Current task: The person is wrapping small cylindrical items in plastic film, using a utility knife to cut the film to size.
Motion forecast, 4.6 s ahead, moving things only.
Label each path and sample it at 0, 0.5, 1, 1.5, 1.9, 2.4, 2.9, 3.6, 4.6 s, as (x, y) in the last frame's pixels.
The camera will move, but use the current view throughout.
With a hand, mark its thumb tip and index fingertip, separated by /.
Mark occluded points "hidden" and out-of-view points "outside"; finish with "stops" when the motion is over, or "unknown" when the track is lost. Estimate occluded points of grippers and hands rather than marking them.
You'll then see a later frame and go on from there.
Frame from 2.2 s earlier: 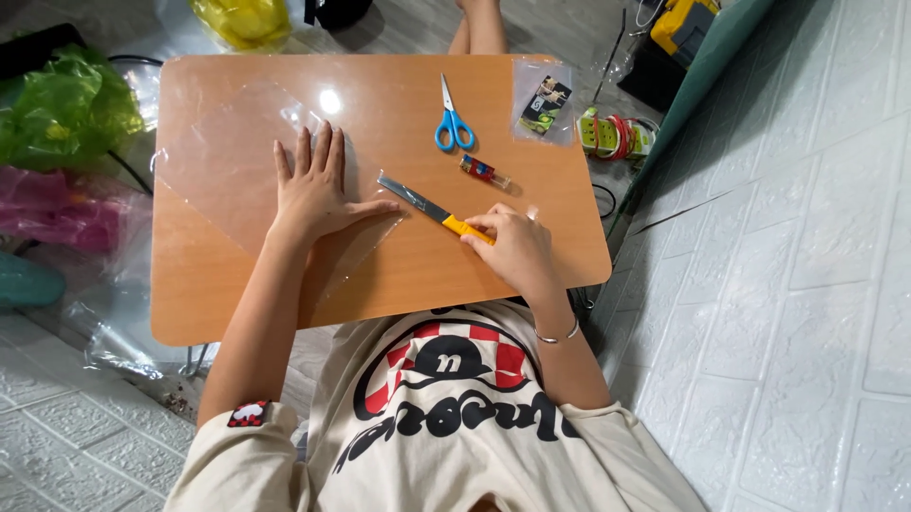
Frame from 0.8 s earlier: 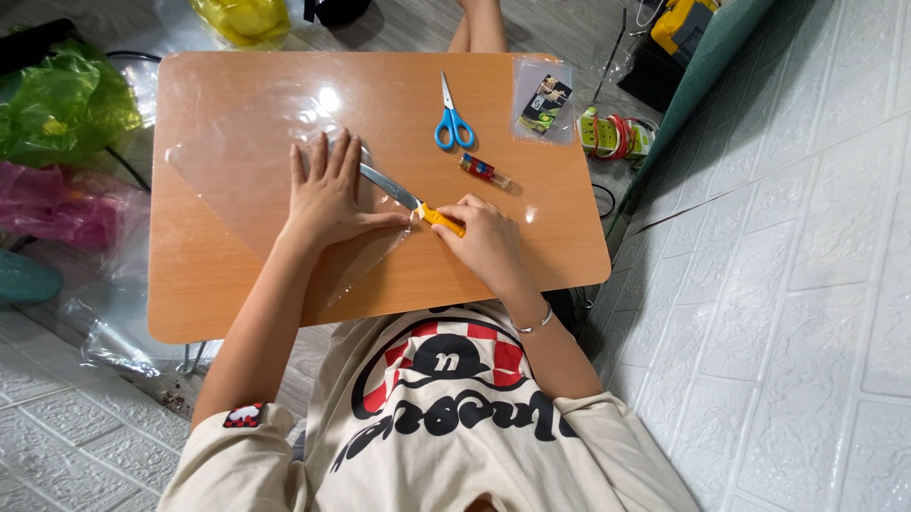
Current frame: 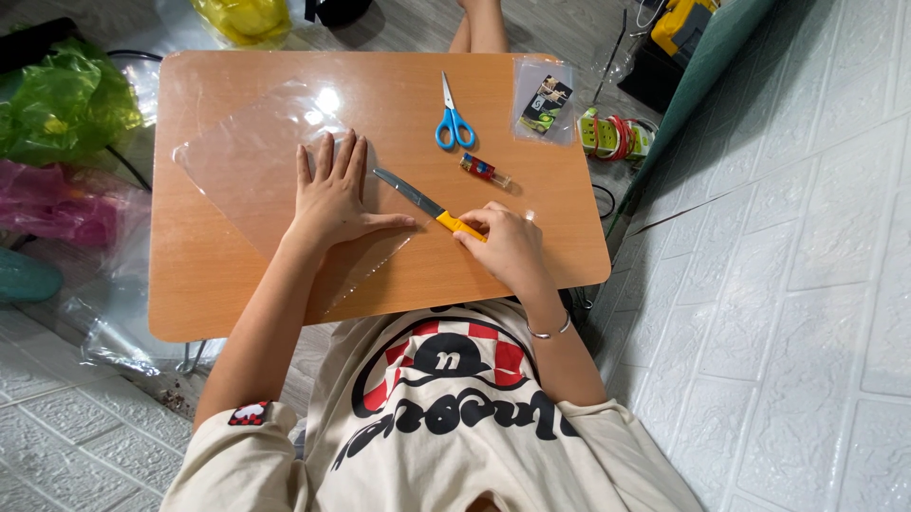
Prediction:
yellow-handled knife: (434, 212) (424, 205) (423, 204) (435, 210) (442, 212) (425, 201) (429, 202) (420, 202) (422, 196)
clear plastic film sheet: (295, 196) (310, 199) (308, 201) (314, 201) (316, 201) (317, 204) (320, 206) (338, 219) (339, 218)
left hand: (415, 218)/(363, 139) (420, 232)/(377, 146) (402, 201)/(360, 128) (401, 201)/(356, 129) (403, 204)/(358, 128) (405, 210)/(361, 130) (405, 211)/(361, 131) (404, 203)/(358, 113) (400, 207)/(355, 129)
right hand: (461, 237)/(462, 223) (443, 233)/(446, 214) (447, 239)/(450, 222) (459, 239)/(460, 222) (468, 241)/(470, 227) (451, 234)/(455, 216) (456, 234)/(459, 218) (438, 233)/(443, 219) (443, 228)/(448, 213)

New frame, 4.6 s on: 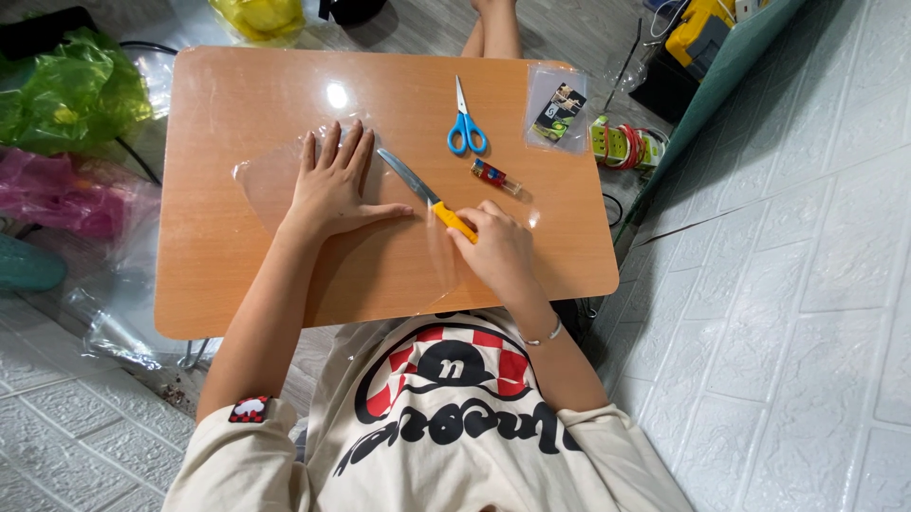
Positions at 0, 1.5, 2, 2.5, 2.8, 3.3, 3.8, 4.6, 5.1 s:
yellow-handled knife: (433, 201) (403, 162) (403, 129) (419, 149) (437, 146) (509, 112) (461, 119) (313, 181) (328, 169)
red lighter: (498, 179) (498, 179) (498, 179) (498, 179) (496, 176) (491, 171) (460, 153) (338, 147) (357, 146)
clear plastic film sheet: (349, 220) (352, 219) (351, 219) (354, 219) (347, 201) (343, 118) (314, 128) (364, 101) (265, 39)
clear plastic film sheet: hidden hidden hidden hidden hidden hidden hidden (342, 172) (339, 153)
left hand: (410, 212)/(368, 131) (411, 218)/(373, 137) (410, 218)/(373, 138) (321, 160)/(279, 144) (253, 139)/(240, 151) (246, 119)/(233, 102) (212, 115)/(223, 118) (271, 97)/(299, 94) (179, 21)/(188, 37)
right hand: (453, 234)/(458, 219) (423, 194)/(431, 182) (417, 164)/(428, 153) (430, 187)/(447, 179) (453, 182)/(465, 173) (475, 159)/(518, 148) (455, 167)/(468, 160) (354, 157)/(344, 130) (372, 158)/(369, 125)

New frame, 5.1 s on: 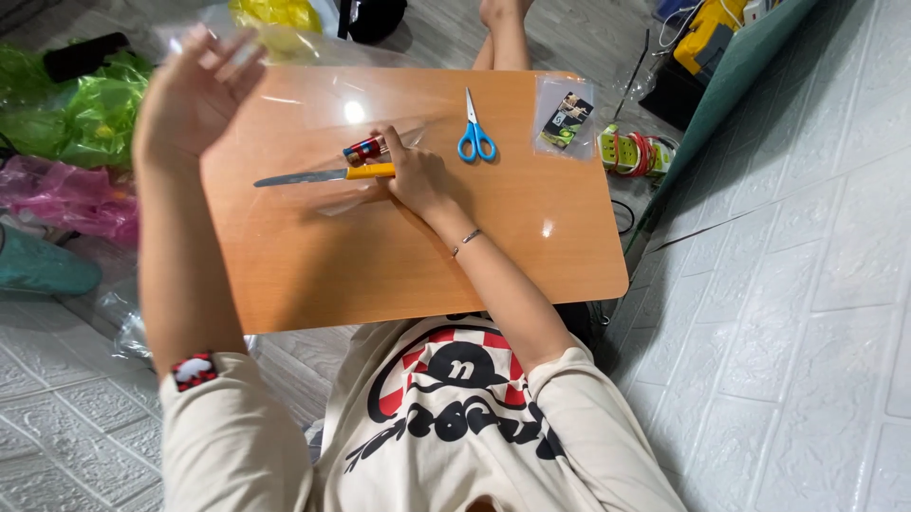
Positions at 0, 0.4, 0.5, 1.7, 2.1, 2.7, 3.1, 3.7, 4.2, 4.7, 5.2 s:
yellow-handled knife: (339, 174) (318, 141) (316, 146) (552, 145) (576, 153) (586, 164) (637, 148) (760, 175) (784, 122) (488, 209) (512, 206)
red lighter: (366, 149) (351, 125) (351, 127) (366, 126) stops
clear plastic film sheet: (278, 50) hidden hidden (473, 270) (475, 249) (457, 273) (484, 281) (558, 245) (521, 221) (392, 237) (448, 313)
clear plastic film sheet: (349, 156) (330, 157) (332, 159) (340, 115) stops
right hand: (381, 162)/(378, 130) (359, 155)/(364, 129) (359, 161)/(365, 132) (529, 181)/(520, 194) (522, 259)/(558, 231) (488, 256)/(535, 232) (528, 230)/(576, 217) (591, 216)/(641, 224) (673, 184)/(691, 187) (517, 227)/(519, 231) (480, 362)/(530, 150)

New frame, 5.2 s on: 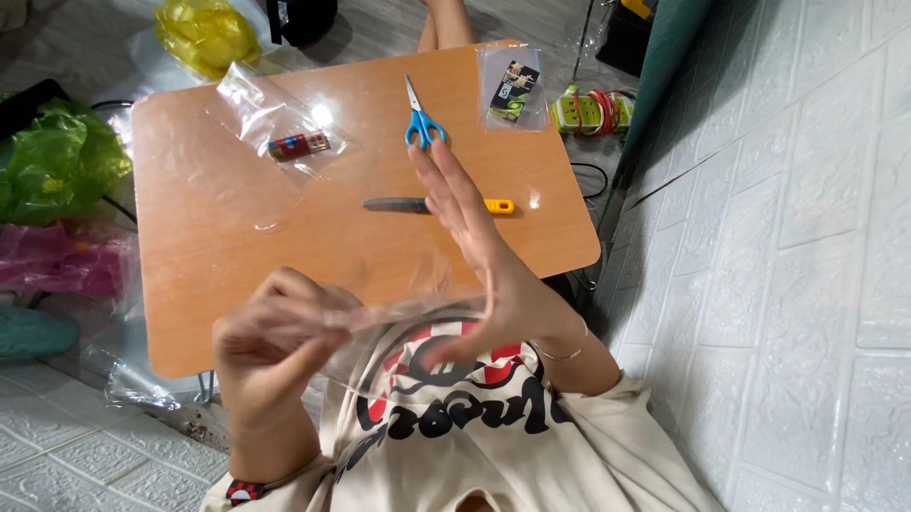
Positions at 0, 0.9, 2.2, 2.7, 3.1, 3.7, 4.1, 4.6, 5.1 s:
clear plastic film sheet: (391, 327) (390, 326) (381, 335) (401, 299) (396, 308) (426, 337) (426, 345) (412, 366) (385, 348)
left hand: (336, 345)/(324, 336) (308, 320)/(294, 298) (222, 337)/(217, 323) (201, 338)/(189, 332) (190, 360)/(167, 301) (390, 329)/(397, 309) (382, 330)/(385, 309) (375, 322)/(377, 303) (363, 274)/(368, 259)
right hand: (428, 372)/(432, 150) (482, 311)/(483, 280) (551, 266)/(545, 250) (573, 240)/(575, 230) (546, 238)/(547, 229) (517, 264)/(525, 254) (519, 268)/(517, 259) (512, 266)/(510, 261) (484, 238)/(481, 235)

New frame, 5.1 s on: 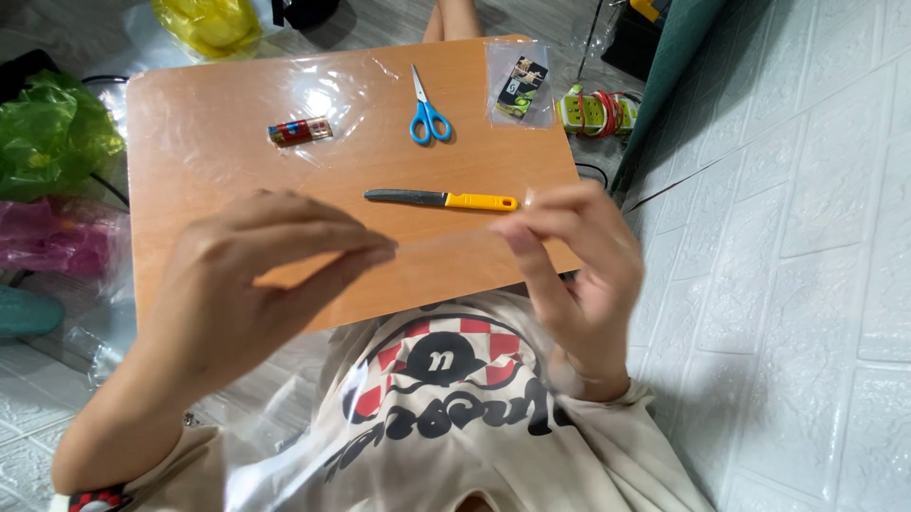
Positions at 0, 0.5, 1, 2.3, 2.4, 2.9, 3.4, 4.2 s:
clear plastic film sheet: (391, 341) (377, 239) (352, 242) (355, 219) (356, 221) (348, 225) stops
left hand: (373, 264)/(379, 248) (336, 192)/(338, 188) (329, 192)/(327, 187) (328, 183)/(327, 176) (328, 184)/(327, 177) (326, 192)/(316, 165) (376, 309)/(370, 270) (370, 305)/(366, 271)
right hand: (499, 233)/(497, 230) (441, 149)/(440, 135) (344, 275)/(336, 221) (362, 319)/(374, 258) (365, 316)/(374, 262) (368, 311)/(371, 265) (394, 303)/(372, 260) (433, 260)/(421, 220)

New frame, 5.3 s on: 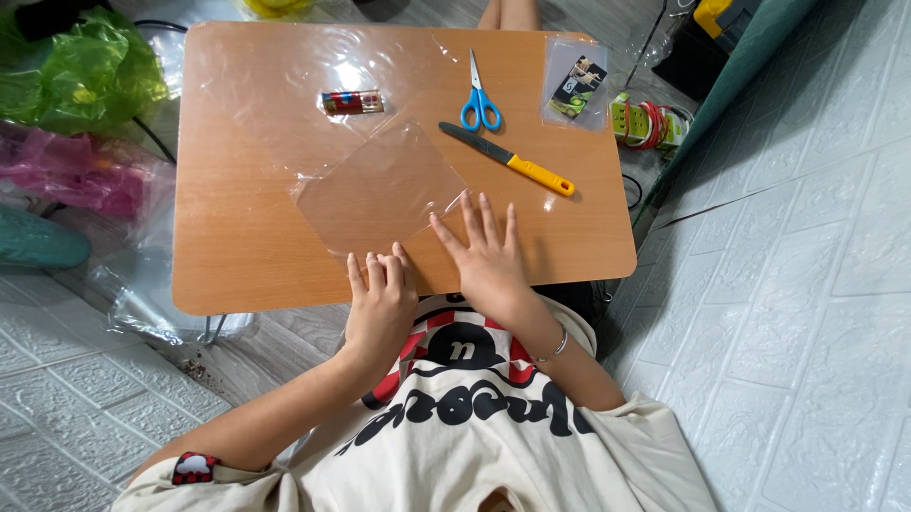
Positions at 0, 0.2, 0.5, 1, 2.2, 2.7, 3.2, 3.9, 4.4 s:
left hand: (395, 280)/(397, 247) (390, 278)/(396, 244) (383, 281)/(394, 245) (375, 288)/(398, 245) (401, 292)/(396, 247) (400, 291)/(397, 251) (401, 271)/(398, 242) stops
right hand: (477, 265)/(432, 218) (493, 251)/(454, 203) (498, 245)/(469, 195) (492, 245)/(471, 192) (471, 261)/(422, 221) (501, 214)/(472, 169) (393, 230)/(426, 159) (427, 201)/(458, 141) (511, 173)/(527, 130)

